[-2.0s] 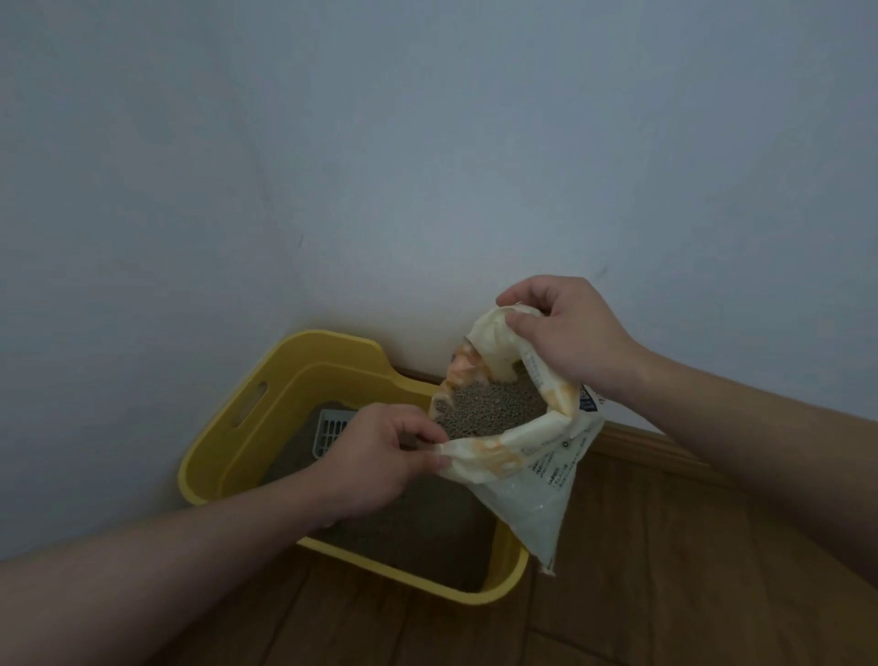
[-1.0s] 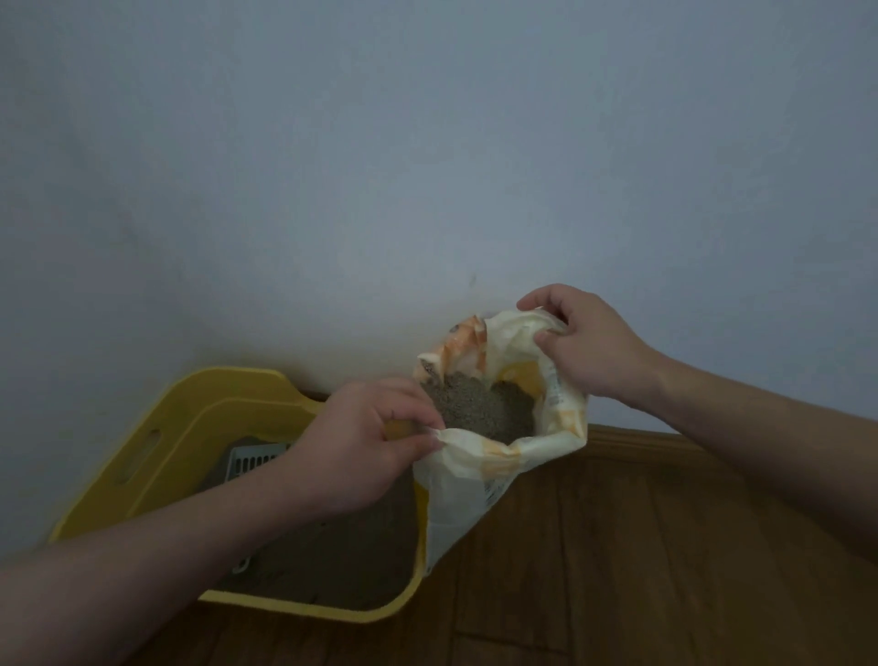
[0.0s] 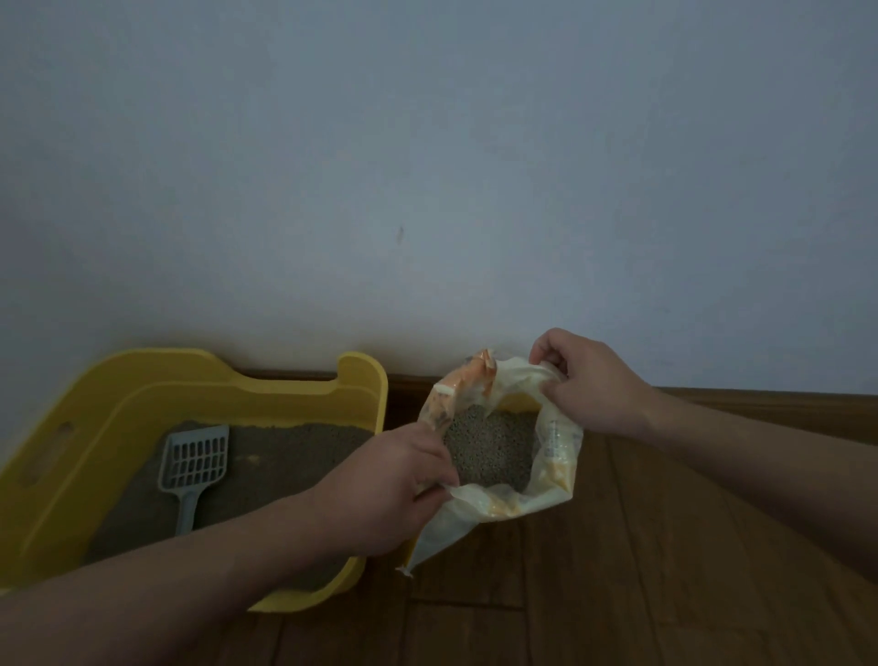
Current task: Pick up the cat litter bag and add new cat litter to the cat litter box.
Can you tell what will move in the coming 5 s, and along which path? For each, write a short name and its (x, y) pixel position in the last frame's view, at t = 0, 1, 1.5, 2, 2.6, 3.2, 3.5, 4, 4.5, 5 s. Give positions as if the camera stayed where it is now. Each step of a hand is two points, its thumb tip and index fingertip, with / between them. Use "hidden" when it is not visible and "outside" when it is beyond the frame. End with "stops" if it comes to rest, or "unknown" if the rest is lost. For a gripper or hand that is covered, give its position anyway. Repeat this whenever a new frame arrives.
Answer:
open cat litter bag: (494, 453) (478, 473) (479, 474) (478, 472) (474, 469) (476, 468) (473, 467) (476, 458) stops
left hand: (453, 490)/(463, 486) (441, 510)/(448, 510) (448, 503)/(458, 498) (449, 502)/(461, 489) (448, 504)/(458, 482) (439, 488)/(449, 454) (407, 462)/(413, 419) (332, 330)/(347, 301) (62, 340)/(134, 316) outside/(154, 636)
right hand: (549, 383)/(531, 364) (522, 413)/(510, 394) (522, 414)/(512, 395) (522, 412)/(514, 395) (523, 409)/(513, 392) (512, 404)/(504, 384) (480, 389)/(474, 361) (412, 309)/(412, 283) (246, 379)/(277, 352) outside/(204, 629)

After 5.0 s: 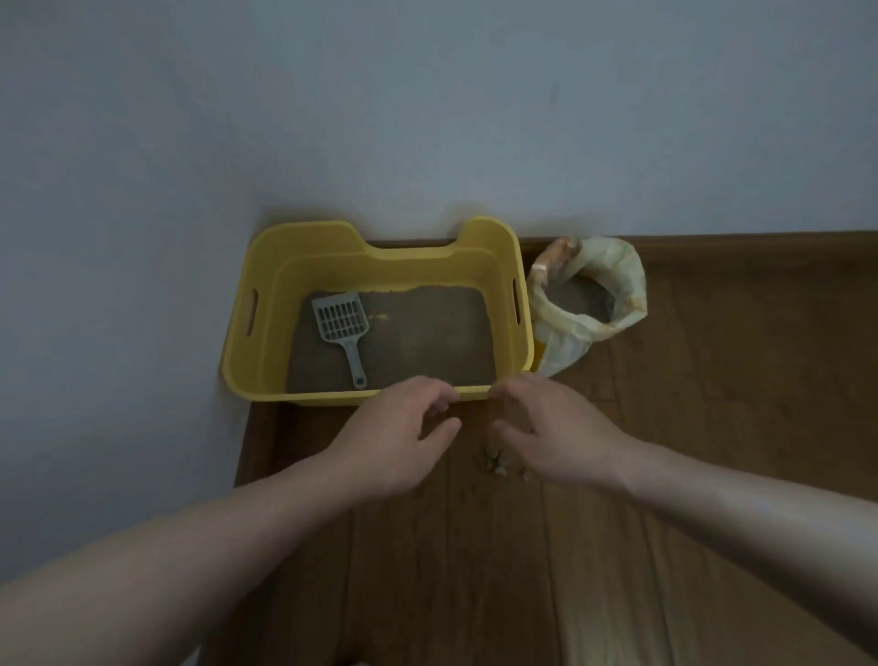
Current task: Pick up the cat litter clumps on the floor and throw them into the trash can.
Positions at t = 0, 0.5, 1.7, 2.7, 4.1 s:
small gray litter clumps: (491, 460) (491, 460) (484, 447) (474, 457) (458, 477)
small gray litter clumps: (502, 470) (502, 470) (523, 466) (508, 458) (493, 473)
left hand: (461, 415)/(466, 386) (481, 461)/(487, 435) (490, 454)/(494, 438) (481, 465)/(489, 455) (467, 486)/(468, 475)
right hand: (489, 414)/(482, 387) (512, 459)/(510, 431) (516, 473)/(510, 450) (505, 462)/(499, 446) (491, 475)/(488, 469)

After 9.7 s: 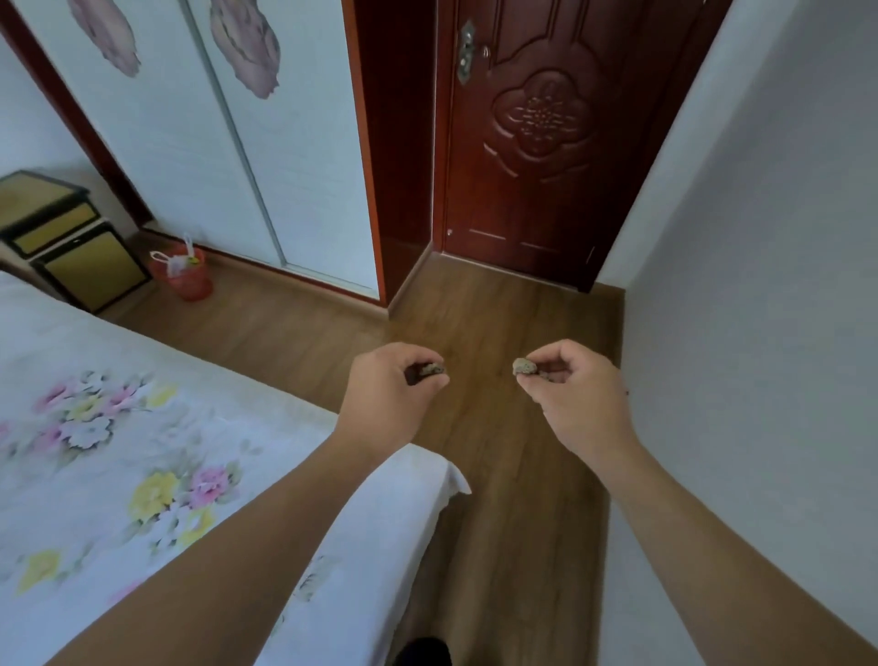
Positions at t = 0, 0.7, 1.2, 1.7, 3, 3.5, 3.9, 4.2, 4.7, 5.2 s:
small gray litter clumps: (427, 369) (427, 183) (399, 156) (283, 149) (73, 97) (71, 108) (88, 144) (109, 184) (149, 233) hidden
small gray litter clumps: (528, 368) (482, 182) (439, 142) (320, 135) (110, 95) (104, 106) (114, 143) (134, 183) (164, 232) hidden
left hand: (447, 373)/(443, 358) (438, 184)/(436, 177) (409, 153)/(401, 150) (291, 145)/(284, 143) (79, 94)/(75, 92) (78, 106)/(76, 104) (93, 142)/(91, 140) (115, 183)/(113, 181) (155, 232)/(154, 230) (160, 241)/(158, 240)
right hand: (516, 370)/(521, 362) (477, 187)/(479, 180) (437, 147)/(436, 141) (318, 141)/(317, 133) (109, 99)/(107, 96) (101, 106)/(102, 106) (110, 143)/(112, 144) (132, 184)/(131, 183) (162, 233)/(163, 232) (170, 240)/(168, 238)

